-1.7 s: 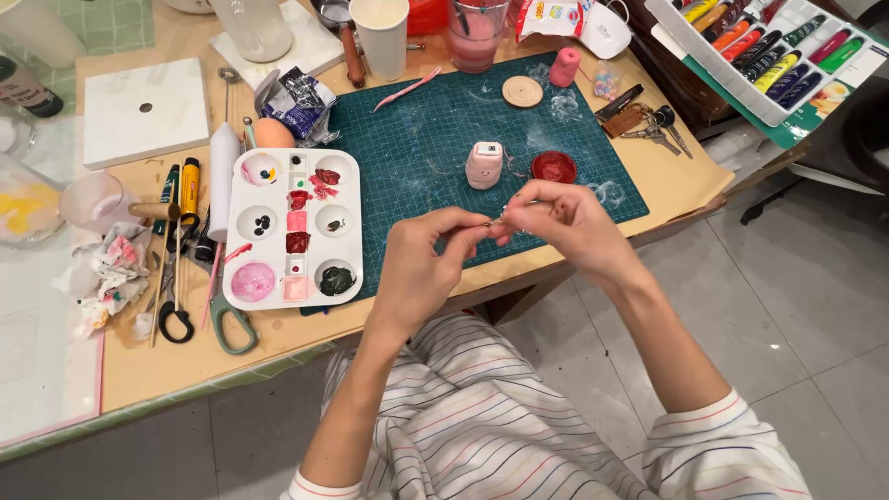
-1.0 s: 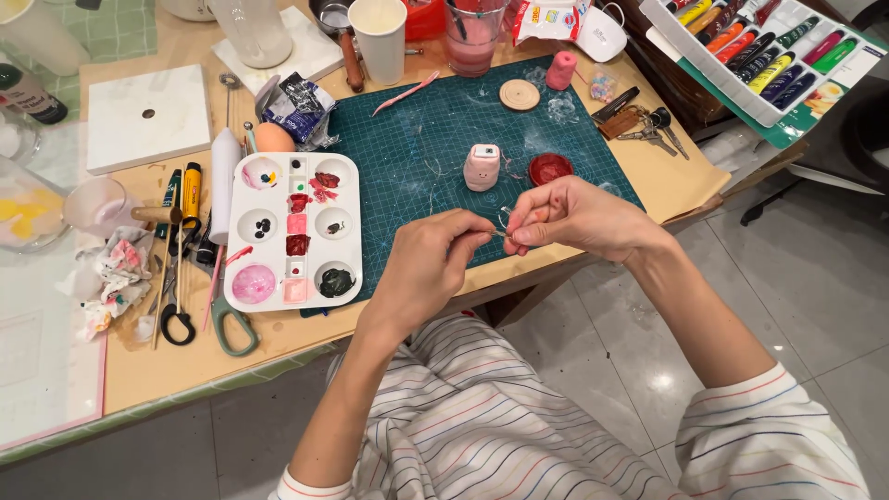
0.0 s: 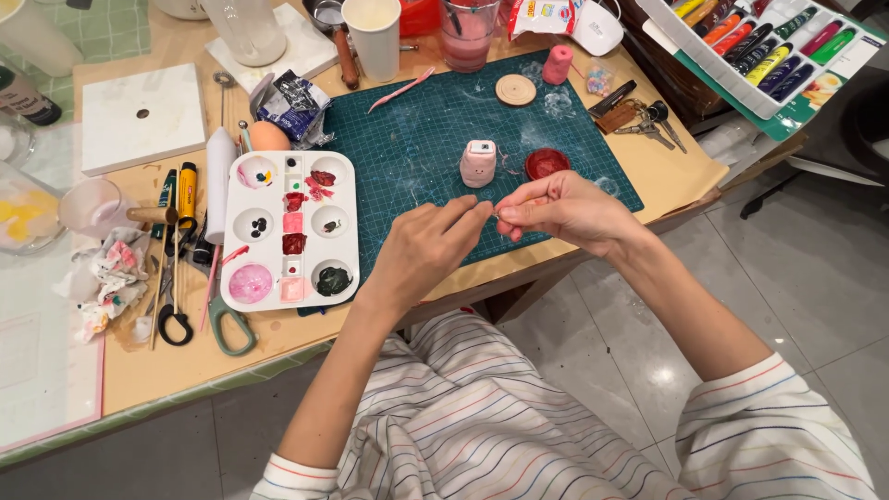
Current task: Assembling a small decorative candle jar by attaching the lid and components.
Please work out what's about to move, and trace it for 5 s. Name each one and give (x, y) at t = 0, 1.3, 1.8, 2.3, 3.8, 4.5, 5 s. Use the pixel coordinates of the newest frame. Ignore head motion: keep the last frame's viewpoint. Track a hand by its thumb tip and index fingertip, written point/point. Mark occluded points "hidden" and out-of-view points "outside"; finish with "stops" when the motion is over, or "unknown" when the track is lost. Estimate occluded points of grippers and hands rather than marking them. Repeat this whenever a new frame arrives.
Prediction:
thin bundle of twine fibers: (495, 214) (481, 212) (481, 214) (476, 216) (474, 192) (439, 137) (435, 189)
left hand: (475, 229)/(484, 207) (471, 218)/(474, 216) (470, 216)/(473, 214) (443, 221)/(450, 226) (462, 195)/(459, 200) (424, 125)/(412, 129) (412, 182)/(400, 176)
right hand: (510, 213)/(501, 215) (487, 234)/(485, 209) (493, 225)/(488, 214) (501, 246)/(498, 210) (496, 190)/(481, 193) (454, 145)/(446, 160) (452, 195)/(446, 210)

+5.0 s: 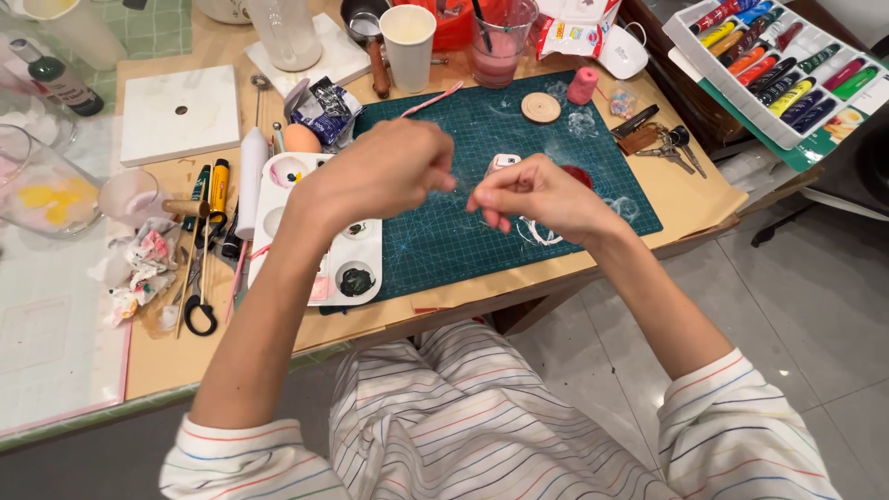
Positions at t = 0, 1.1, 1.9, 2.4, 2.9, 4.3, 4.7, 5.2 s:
thin bundle of twine fibers: (463, 192) (476, 198) (478, 194) (497, 173) (530, 195) (531, 237) (514, 245) (537, 207)
left hand: (441, 183)/(429, 177) (462, 176)/(468, 180) (462, 162)/(465, 174) (463, 158)/(472, 158) (508, 192)/(511, 168) (539, 218)/(540, 220) (530, 222)/(531, 228) (524, 222)/(527, 212)
right hand: (479, 199)/(472, 213) (489, 213)/(476, 224) (488, 212)/(475, 211) (521, 184)/(514, 180) (561, 201)/(557, 189) (563, 192)/(577, 187) (542, 208)/(530, 199) (568, 190)/(566, 190)

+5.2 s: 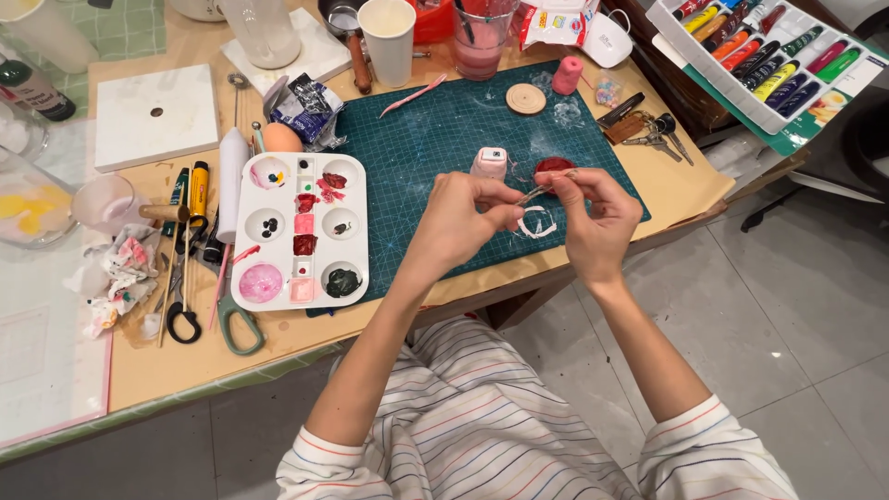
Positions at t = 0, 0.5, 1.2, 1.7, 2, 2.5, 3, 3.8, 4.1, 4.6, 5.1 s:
thin bundle of twine fibers: (529, 196) (532, 205) (528, 193) (498, 146) (466, 129) (448, 135) (434, 136) (448, 128) (447, 105) (485, 100) (522, 109)
left hand: (516, 211)/(519, 201) (495, 208)/(516, 205) (515, 199)/(514, 204) (461, 146)/(473, 135) (435, 124)/(446, 113) (422, 128)/(430, 119) (407, 118)/(416, 112) (432, 103)/(433, 81) (458, 117)/(450, 111) (474, 118)/(474, 116) (513, 117)/(514, 112)
right hand: (559, 177)/(557, 178) (555, 207)/(539, 201) (546, 203)/(538, 204) (522, 157)/(512, 159) (487, 149)/(488, 152) (463, 149)/(471, 150) (453, 160)/(449, 148) (455, 150)/(451, 150) (464, 144)/(457, 136) (505, 116)/(502, 72) (532, 116)/(533, 106)

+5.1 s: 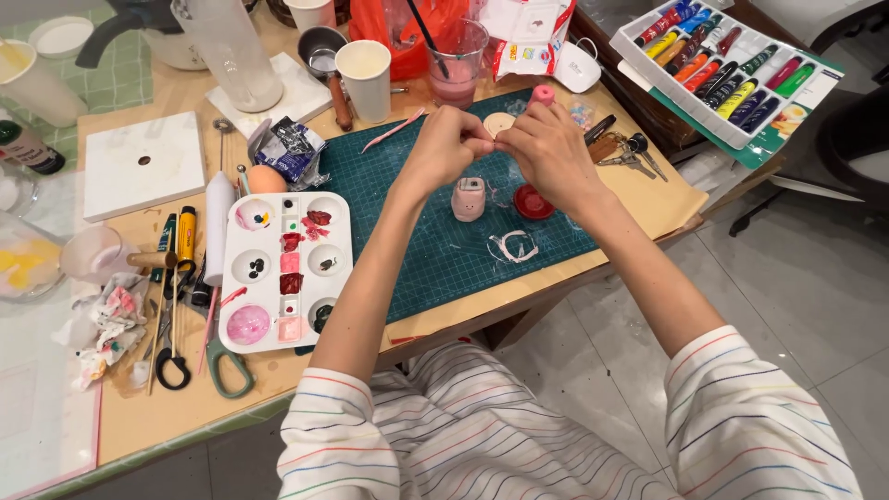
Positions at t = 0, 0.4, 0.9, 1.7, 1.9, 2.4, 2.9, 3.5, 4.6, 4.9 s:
thin bundle of twine fibers: (495, 142) (492, 141) (482, 143) (474, 137) (474, 137) (479, 140) (478, 150) (475, 154) (466, 145) (461, 141)
round dark red lid: (533, 201) (533, 201) (533, 201) (533, 201) (533, 201) (535, 193) (523, 156) (470, 166) (461, 160) (453, 151)
left hand: (487, 149)/(487, 144) (475, 158)/(475, 149) (467, 143)/(465, 141) (465, 151)/(461, 145) (463, 150)/(463, 142) (458, 150)/(460, 146) (460, 156)/(462, 151) (462, 160)/(464, 154) (454, 149)/(452, 148) (453, 154)/(453, 152)
right hand: (503, 148)/(504, 138) (508, 142)/(515, 138) (493, 157)/(495, 156) (487, 137)/(484, 140) (488, 143)/(485, 143) (549, 191)/(555, 194) (541, 134)/(527, 141) (481, 130)/(465, 153) (478, 151)/(469, 142) (472, 138)/(464, 127)

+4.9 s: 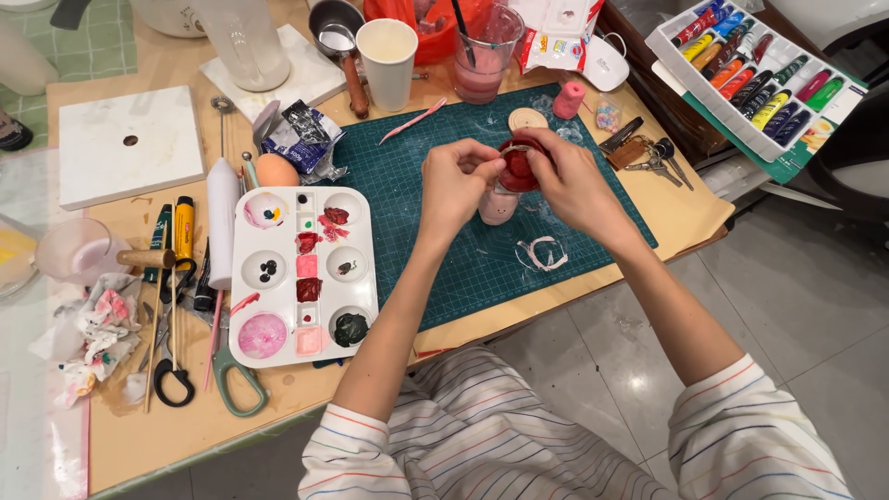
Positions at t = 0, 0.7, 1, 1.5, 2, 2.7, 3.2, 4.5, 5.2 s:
thin bundle of twine fibers: (513, 149) (495, 145) (496, 144) (493, 149) (492, 146) (494, 144) (491, 148) (499, 156) (506, 152)
round dark red lid: (520, 165) (499, 158) (498, 156) (496, 157) (496, 157) (498, 153) (496, 154) (498, 160) (505, 161)
left hand: (501, 161)/(500, 158) (487, 152)/(487, 151) (485, 150)/(482, 149) (484, 151)/(484, 150) (478, 150)/(478, 148) (483, 149)/(484, 146) (482, 154)/(483, 149) (484, 160)/(485, 158) (494, 150)/(485, 149)
right hand: (530, 148)/(518, 133) (511, 152)/(502, 121) (511, 154)/(504, 123) (508, 154)/(504, 123) (507, 158)/(498, 121) (510, 154)/(501, 126) (507, 152)/(498, 126) (496, 174)/(489, 133) (501, 167)/(490, 132)

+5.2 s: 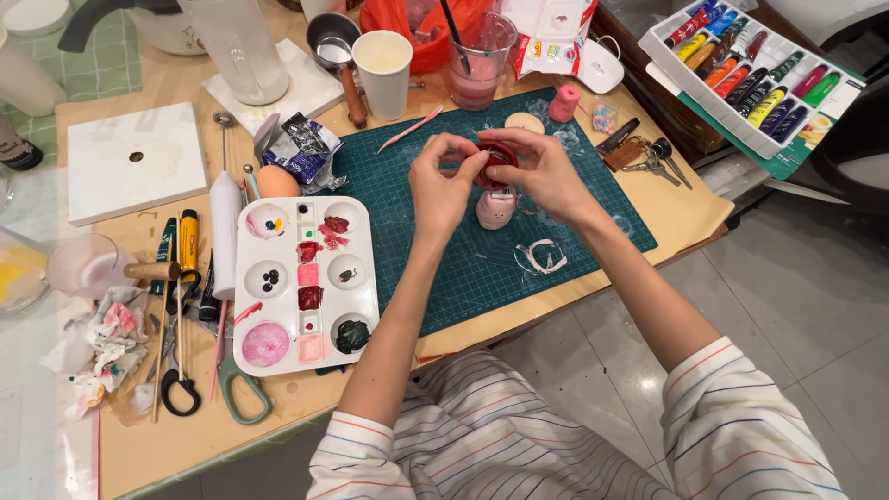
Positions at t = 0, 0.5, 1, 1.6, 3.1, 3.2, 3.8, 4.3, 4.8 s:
left hand: (484, 153)/(476, 153) (486, 158)/(476, 145) (483, 164)/(478, 145) (483, 158)/(483, 150) (480, 151)/(481, 140) (478, 151)/(480, 141) (481, 152)/(482, 140) (475, 149)/(476, 138) (471, 146)/(470, 136)
right hand: (491, 171)/(480, 136) (493, 172)/(481, 141) (493, 175)/(481, 140) (490, 179)/(487, 127) (500, 157)/(507, 152) (503, 156)/(510, 152) (499, 154)/(508, 152) (508, 165)/(513, 153) (501, 170)/(504, 158)

